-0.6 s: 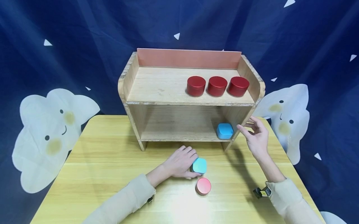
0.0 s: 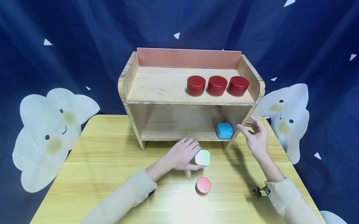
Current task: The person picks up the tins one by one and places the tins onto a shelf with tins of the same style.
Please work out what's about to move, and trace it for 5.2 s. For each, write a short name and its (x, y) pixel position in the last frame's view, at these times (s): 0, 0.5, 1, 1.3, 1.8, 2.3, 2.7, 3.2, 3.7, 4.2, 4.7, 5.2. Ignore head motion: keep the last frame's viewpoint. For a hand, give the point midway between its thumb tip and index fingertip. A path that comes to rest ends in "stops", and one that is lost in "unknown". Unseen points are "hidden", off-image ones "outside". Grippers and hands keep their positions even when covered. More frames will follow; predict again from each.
blue square tin: (203, 158) (205, 148) (208, 139) (209, 136) (209, 133) stops
left hand: (200, 160) (202, 150) (205, 141) (207, 138) (207, 134) (207, 132) (208, 132) (207, 131) (196, 137) (195, 151) (196, 169) (200, 184)

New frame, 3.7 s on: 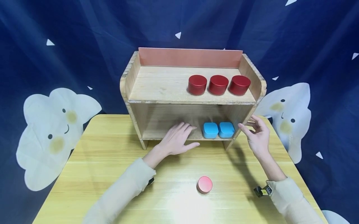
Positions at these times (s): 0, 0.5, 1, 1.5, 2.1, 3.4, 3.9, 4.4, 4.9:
red round tin: (205, 185) (205, 185) (205, 185) (205, 185) (205, 185) (201, 180) (198, 175) (194, 164) (193, 156)
left hand: (197, 137) (196, 150) (198, 169) (201, 183) (204, 187) (200, 183) (197, 178) (193, 169) (193, 159)

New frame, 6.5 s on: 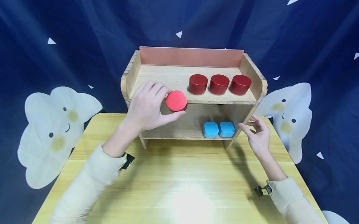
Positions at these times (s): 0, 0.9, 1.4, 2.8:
red round tin: (176, 101) (177, 90) (176, 85) (177, 83)
left hand: (175, 103) (174, 91) (173, 86) (172, 82)

